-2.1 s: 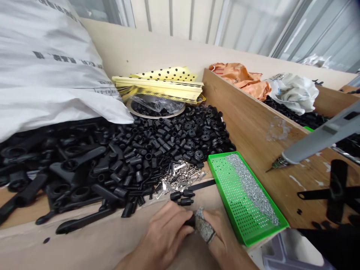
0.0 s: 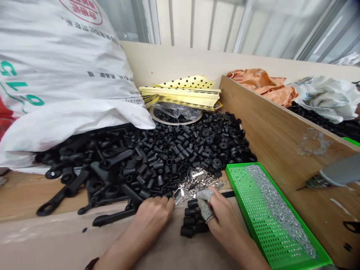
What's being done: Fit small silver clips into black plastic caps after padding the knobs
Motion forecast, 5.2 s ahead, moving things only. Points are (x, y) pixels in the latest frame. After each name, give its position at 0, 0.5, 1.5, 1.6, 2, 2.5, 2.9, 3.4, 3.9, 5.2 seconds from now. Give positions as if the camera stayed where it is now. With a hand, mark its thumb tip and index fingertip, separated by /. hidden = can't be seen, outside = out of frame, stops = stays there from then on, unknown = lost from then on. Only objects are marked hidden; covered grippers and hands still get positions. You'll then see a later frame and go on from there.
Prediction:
black plastic cap: hidden hidden hidden hidden (172, 198) (184, 207) (190, 215) (192, 219) (194, 222) (177, 212)
thin black pin: hidden hidden hidden hidden (195, 210) (195, 214) (197, 217) hidden hidden (182, 212)
left hand: (160, 206)/(168, 210) (171, 203)/(164, 211) (175, 206)/(179, 209) (169, 202)/(177, 202) (172, 198)/(177, 193) (186, 203)/(189, 202) (195, 218)/(197, 213) (194, 218)/(198, 217) (195, 222)/(201, 220) (179, 213)/(183, 208)
right hand: (209, 208)/(205, 212) (205, 211)/(202, 216) (207, 218)/(203, 224) (211, 214)/(208, 221) (211, 218)/(205, 224) (213, 229)/(202, 224) (207, 226)/(193, 226) (210, 234)/(201, 236) (211, 230)/(197, 223) (206, 208)/(201, 213)

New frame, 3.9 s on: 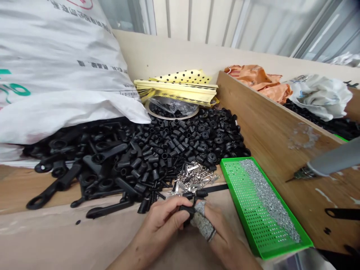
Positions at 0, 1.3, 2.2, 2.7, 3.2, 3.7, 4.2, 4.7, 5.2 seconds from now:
black plastic cap: (187, 212) (171, 204) (169, 207) stops
thin black pin: hidden hidden hidden hidden (187, 193) (184, 196) (199, 189) stops
thin black pin: (166, 224) (166, 224) (166, 224) (166, 224) (166, 224) (166, 224) (167, 217) hidden hidden
left hand: (189, 211)/(194, 210) (173, 204)/(177, 199) (167, 200)/(167, 206) (170, 187)/(170, 193) (183, 199)/(190, 198) (178, 197)/(186, 200) (154, 216)/(161, 221) (189, 180)/(192, 183) (171, 150)/(174, 147)
right hand: (203, 219)/(190, 212) (200, 199)/(195, 204) (207, 201)/(199, 198) (209, 201)/(203, 203) (198, 210)/(186, 200) (201, 214)/(184, 203) (207, 197)/(200, 185) (212, 197)/(203, 182) (211, 197)/(201, 183)

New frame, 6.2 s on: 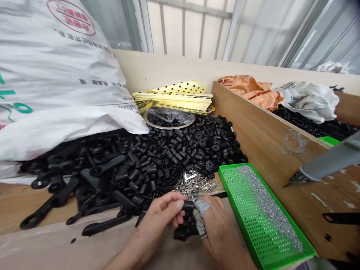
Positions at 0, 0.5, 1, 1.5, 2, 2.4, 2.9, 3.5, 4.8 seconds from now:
black plastic cap: (188, 205) (185, 216) (184, 219) (184, 225) (185, 225) (188, 233) (198, 243) stops
thin black pin: (194, 207) (191, 216) hidden hidden hidden hidden hidden hidden (206, 243)
left hand: (186, 200)/(187, 202) (183, 212)/(186, 209) (183, 219)/(188, 216) (182, 226)/(191, 221) (184, 225)/(187, 224) (188, 238)/(192, 224) (151, 219)/(156, 217) (152, 210)/(160, 215) (182, 193)/(184, 193)
right hand: (207, 220)/(196, 217) (198, 223)/(188, 230) (198, 232)/(188, 233) (192, 230)/(188, 237) (195, 239)/(188, 239) (209, 247)/(194, 243) (227, 260)/(210, 249) (220, 245)/(204, 233) (209, 211)/(202, 192)

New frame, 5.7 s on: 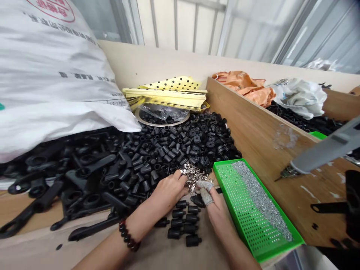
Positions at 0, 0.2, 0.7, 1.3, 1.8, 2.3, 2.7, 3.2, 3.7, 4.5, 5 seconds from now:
left hand: (185, 188)/(183, 185) (189, 191)/(186, 185) (191, 189)/(187, 182) (179, 190)/(185, 190) (175, 187)/(178, 186) (160, 205)/(163, 210) (162, 190)/(163, 192) (169, 183)/(169, 185) (186, 172)/(184, 173) (180, 182)/(184, 184) (183, 187)/(188, 189)
right hand: (203, 192)/(197, 184) (205, 192)/(199, 183) (208, 187)/(203, 178) (211, 185)/(208, 174) (210, 191)/(206, 180) (198, 203)/(185, 193) (199, 205)/(187, 197) (202, 201)/(191, 189) (204, 203)/(192, 188) (196, 199)/(186, 191) (199, 202)/(187, 198)

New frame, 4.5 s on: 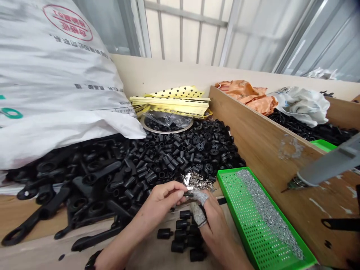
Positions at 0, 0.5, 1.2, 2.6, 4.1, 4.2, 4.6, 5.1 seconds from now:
thin black pin: (188, 194) (192, 200) (196, 199) hidden hidden hidden hidden hidden
left hand: (185, 191)/(188, 193) (188, 197)/(192, 199) (179, 195)/(184, 195) (183, 257)/(192, 251) (182, 254)/(194, 247) (181, 248)/(191, 243) (181, 238)/(183, 242) (181, 245)/(183, 243)
right hand: (201, 210)/(191, 202) (203, 213)/(192, 209) (206, 208)/(201, 215) (198, 251)/(189, 244) (197, 244)/(189, 227) (196, 246)/(190, 223) (196, 255)/(188, 254) (200, 258)/(191, 259)

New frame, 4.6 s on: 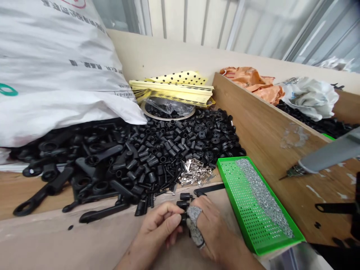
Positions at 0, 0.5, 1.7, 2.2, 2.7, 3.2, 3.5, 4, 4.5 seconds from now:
black plastic cap: (183, 219) (183, 218) (191, 191) (191, 187) (188, 190) stops
left hand: (182, 214)/(183, 218) (182, 220)/(183, 218) (192, 192)/(198, 189) (187, 187)/(196, 187) (158, 204)/(162, 206) (167, 194)/(170, 198) (166, 191)/(170, 195) (169, 190)/(173, 193) (163, 189)/(168, 193)
right hand: (196, 229)/(188, 227) (199, 232)/(190, 232) (210, 199)/(203, 200) (207, 192)/(200, 190) (204, 183)/(199, 180) (204, 190)/(195, 184) (204, 191)/(194, 184) (198, 185)/(189, 184) (198, 186)/(188, 180)

